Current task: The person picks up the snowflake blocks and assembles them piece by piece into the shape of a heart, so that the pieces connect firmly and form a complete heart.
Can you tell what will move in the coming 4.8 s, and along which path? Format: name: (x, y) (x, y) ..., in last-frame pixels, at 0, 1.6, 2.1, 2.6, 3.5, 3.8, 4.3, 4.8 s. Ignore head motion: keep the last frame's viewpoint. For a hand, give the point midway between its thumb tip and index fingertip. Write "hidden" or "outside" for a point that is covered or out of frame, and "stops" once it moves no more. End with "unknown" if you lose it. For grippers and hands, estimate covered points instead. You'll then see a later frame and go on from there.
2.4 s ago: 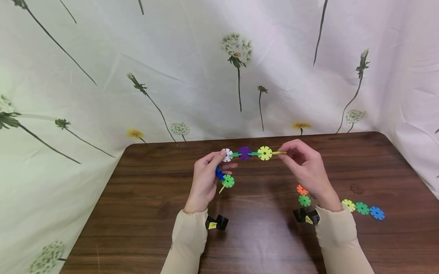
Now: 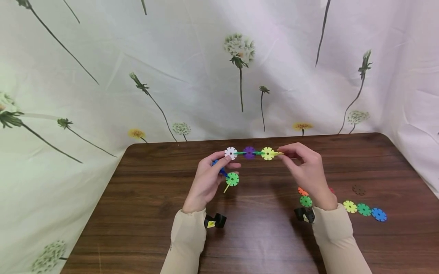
multicolored snowflake block assembly: (231, 154) (212, 144) stops
yellow snowflake block: (278, 153) (253, 123) (248, 120) (244, 117) (243, 114) (243, 113) (239, 114) (246, 116)
orange snowflake block: (303, 191) hidden hidden (257, 173) (236, 180) stops
left hand: (219, 156) (199, 145) (197, 145) (196, 144) (197, 145) (197, 144) (200, 146) (205, 147)

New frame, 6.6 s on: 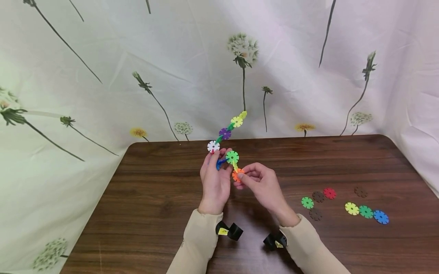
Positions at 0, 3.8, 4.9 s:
yellow snowflake block: (243, 116) (246, 125) hidden
orange snowflake block: (238, 175) (232, 182) hidden
green snowflake block: (307, 202) (247, 182) hidden
right hand: (227, 174) (234, 185) unknown

